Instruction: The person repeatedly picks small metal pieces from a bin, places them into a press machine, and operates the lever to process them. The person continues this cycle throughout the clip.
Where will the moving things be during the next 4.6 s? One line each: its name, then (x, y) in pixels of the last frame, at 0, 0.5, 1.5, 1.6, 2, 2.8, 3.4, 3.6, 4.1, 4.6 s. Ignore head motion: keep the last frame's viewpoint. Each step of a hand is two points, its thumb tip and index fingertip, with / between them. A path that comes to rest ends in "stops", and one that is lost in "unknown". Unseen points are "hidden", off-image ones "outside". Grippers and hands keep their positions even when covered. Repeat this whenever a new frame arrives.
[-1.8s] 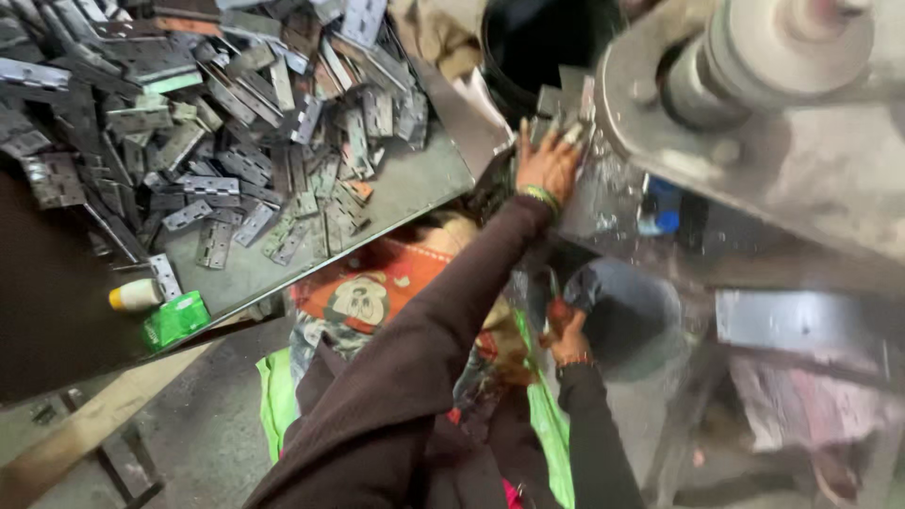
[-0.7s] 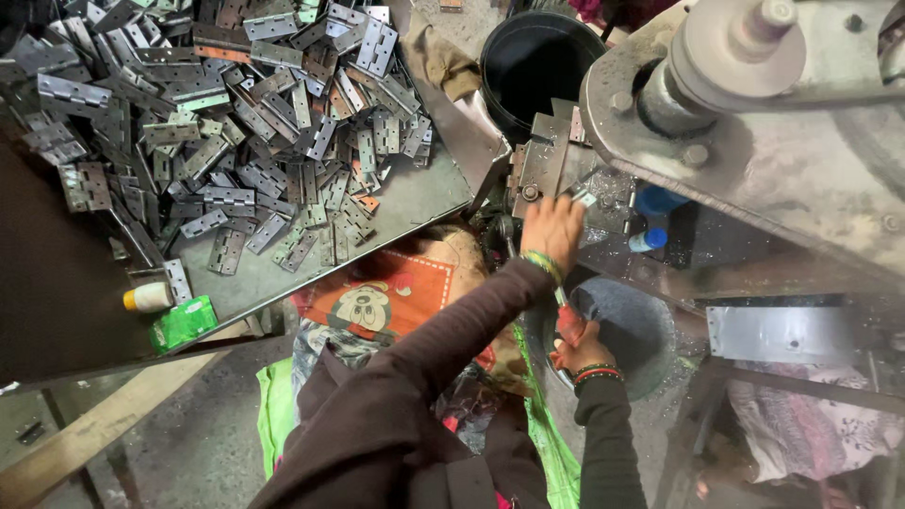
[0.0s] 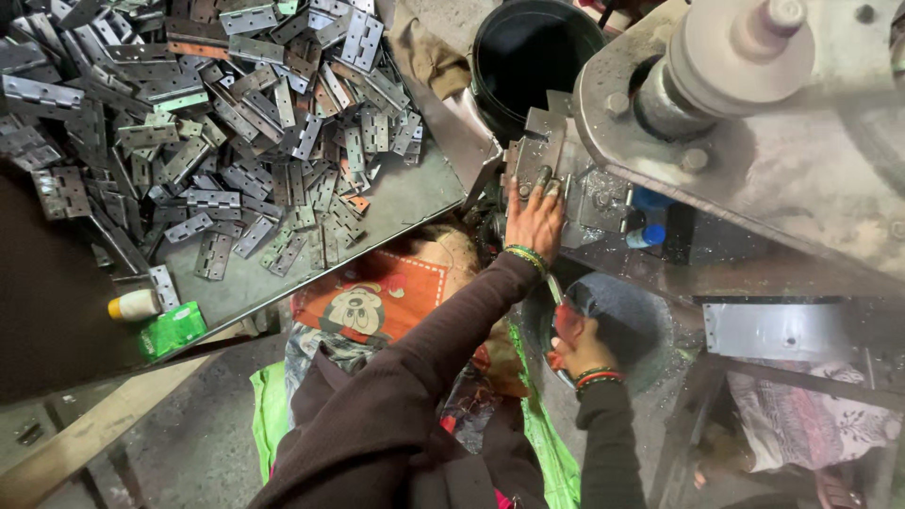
steel hinge: (556, 187) (552, 189) (549, 180) (558, 178) (558, 163) (556, 157) hidden hidden hidden hidden
steel hinge: hidden hidden hidden hidden hidden hidden hidden hidden (367, 93) (489, 239)
left hand: (552, 218)/(558, 191) (554, 221)/(557, 194) (557, 216)/(563, 191) (558, 216)/(564, 189) (557, 200)/(562, 176) (554, 203)/(562, 183) (472, 224)/(485, 204) (406, 179)/(416, 157) (382, 116)/(384, 105) (471, 236)/(488, 226)
right hand: (557, 342)/(582, 325) (563, 347)/(587, 326) (539, 336)/(564, 318) (548, 339)/(573, 321) (536, 343)/(569, 315) (539, 339)/(564, 315) (548, 336)/(573, 319) (545, 338)/(572, 318) (541, 336)/(569, 317) (548, 344)/(571, 325)

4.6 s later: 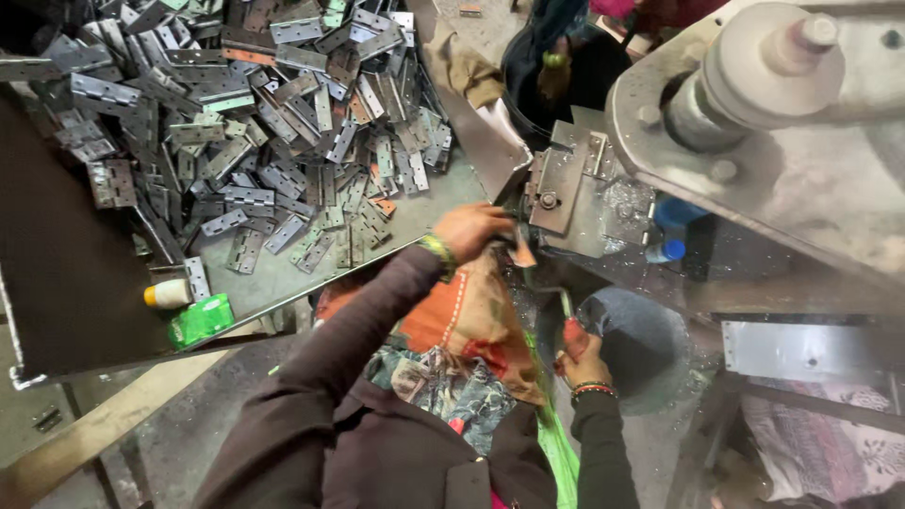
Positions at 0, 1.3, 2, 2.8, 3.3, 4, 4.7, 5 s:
steel hinge: (515, 243) (594, 159) (593, 165) (594, 157) (594, 147) hidden hidden hidden
steel hinge: hidden hidden hidden hidden hidden hidden (618, 244) (614, 222)
left hand: (497, 239)/(514, 230) (591, 224)/(595, 195) (586, 222)/(592, 198) (590, 207)/(595, 183) (584, 200)/(591, 178) (595, 231)/(594, 199) (594, 222)/(598, 204) (598, 250)/(604, 233)

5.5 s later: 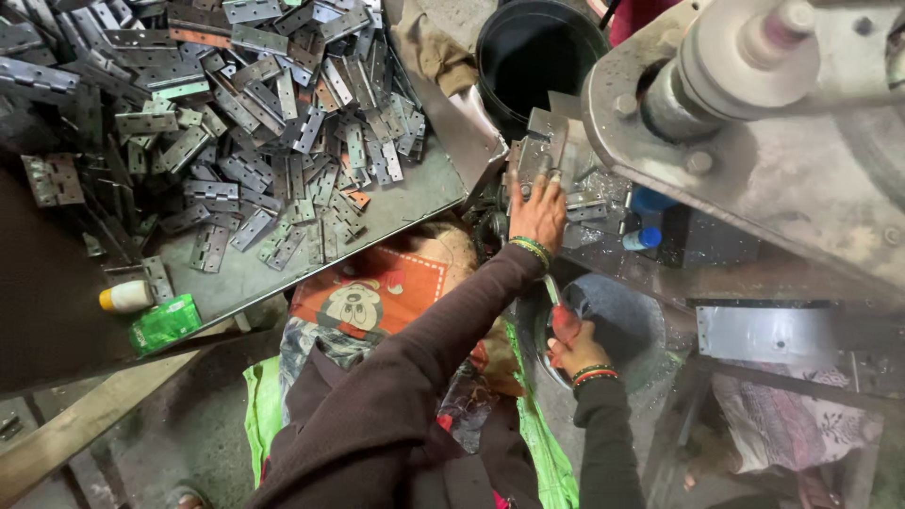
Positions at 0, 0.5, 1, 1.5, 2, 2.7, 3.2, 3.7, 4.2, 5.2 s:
metal lever with red grip: (564, 324) (563, 324) (566, 319) (561, 333) (566, 318) (539, 329) (546, 322) (555, 321) (553, 326) (538, 327)
steel hinge: (554, 161) (567, 221) (552, 175) (533, 172) (541, 178) (527, 171) (533, 176) (530, 184) (537, 182) (546, 160)
left hand: (558, 214)/(563, 187) (558, 244)/(565, 220) (556, 216)/(559, 191) (551, 225)/(558, 208) (551, 240)/(563, 211) (538, 214)/(538, 190) (536, 222)/(541, 201) (534, 229)/(539, 207) (541, 223)/(547, 201) (549, 205)/(556, 182)
right hand: (553, 341)/(577, 328) (552, 343)/(578, 328) (556, 337)/(579, 327) (543, 327)/(566, 313) (559, 331)/(585, 318) (531, 343)/(558, 325) (537, 340)/(563, 312) (547, 341)/(572, 320) (547, 343)/(571, 320) (523, 340)/(547, 314)

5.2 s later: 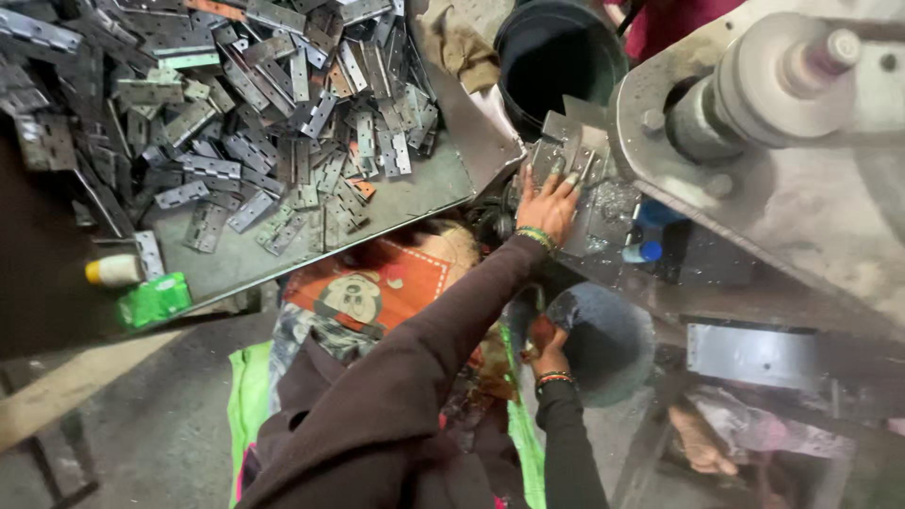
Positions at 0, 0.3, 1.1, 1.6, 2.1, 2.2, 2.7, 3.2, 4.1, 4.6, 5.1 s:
dark steel hinge: hidden hidden hidden (273, 223) (282, 225) (286, 225) (295, 229) (351, 213) (485, 279) stops
left hand: (568, 212)/(576, 190) (555, 209)/(563, 194) (259, 225)/(247, 202) (252, 229)/(245, 212) (284, 236)/(266, 225) (286, 239)/(268, 228) (294, 242)/(278, 226) (361, 219)/(342, 203) (490, 290)/(495, 260) stops
right hand: (524, 343)/(549, 320) (534, 344)/(559, 325) (533, 347)/(564, 326) (535, 349)/(566, 328) (537, 346)/(568, 326) (537, 346)/(568, 328) (537, 343)/(571, 322) (450, 301)/(464, 272) (494, 311)/(487, 296) stops

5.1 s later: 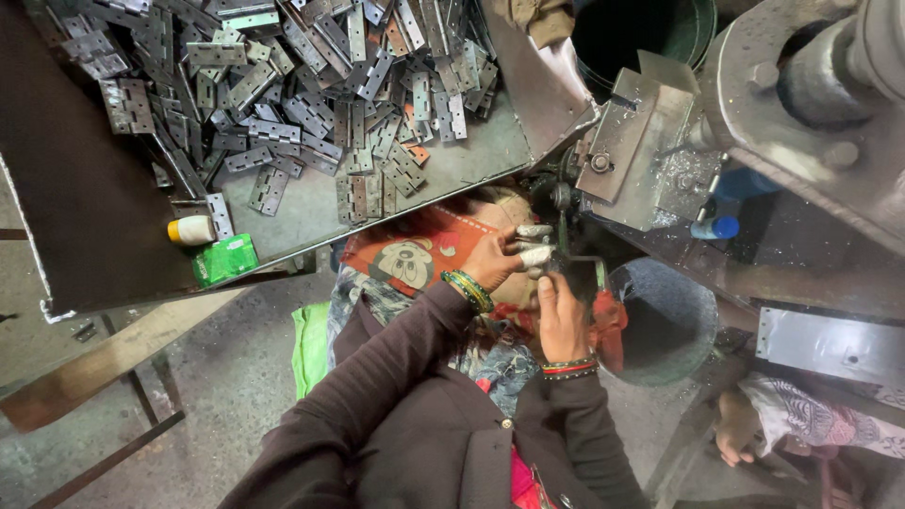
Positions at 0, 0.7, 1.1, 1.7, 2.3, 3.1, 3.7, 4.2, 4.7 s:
dark steel hinge: (539, 256) (552, 267) (556, 261) (601, 244) (621, 154) (619, 149) (628, 126) (628, 131) (638, 123)
left hand: (533, 259)/(542, 231) (545, 255)/(550, 237) (533, 249)/(541, 229) (594, 256)/(603, 222) (628, 195)/(631, 171) (624, 193)/(632, 168) (623, 173)/(638, 147) (626, 174)/(637, 154) (629, 157)/(641, 137)
right hand: (546, 280)/(540, 274) (562, 282)/(551, 279) (581, 276)/(569, 272) (648, 239)/(614, 250) (592, 320)/(621, 302) (573, 328)/(601, 297) (586, 325)/(609, 303) (574, 323)/(609, 295) (582, 326)/(615, 303)

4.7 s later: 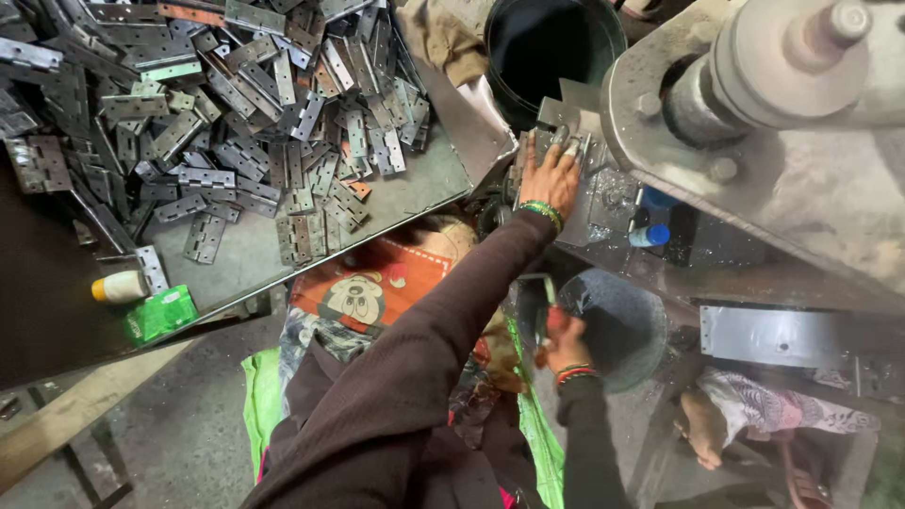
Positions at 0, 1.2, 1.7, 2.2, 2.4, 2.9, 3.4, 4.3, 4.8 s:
steel hinge: hidden hidden (582, 209) (570, 206) (566, 209) (556, 174) (554, 172) (561, 153) (563, 151)
left hand: (564, 177)/(573, 156) (572, 218)/(573, 203) (567, 230)/(587, 209) (571, 234)/(583, 218) (569, 248)/(575, 226) (564, 214)/(565, 192) (567, 209)/(566, 182) (562, 195)/(571, 169) (560, 200)/(569, 175)

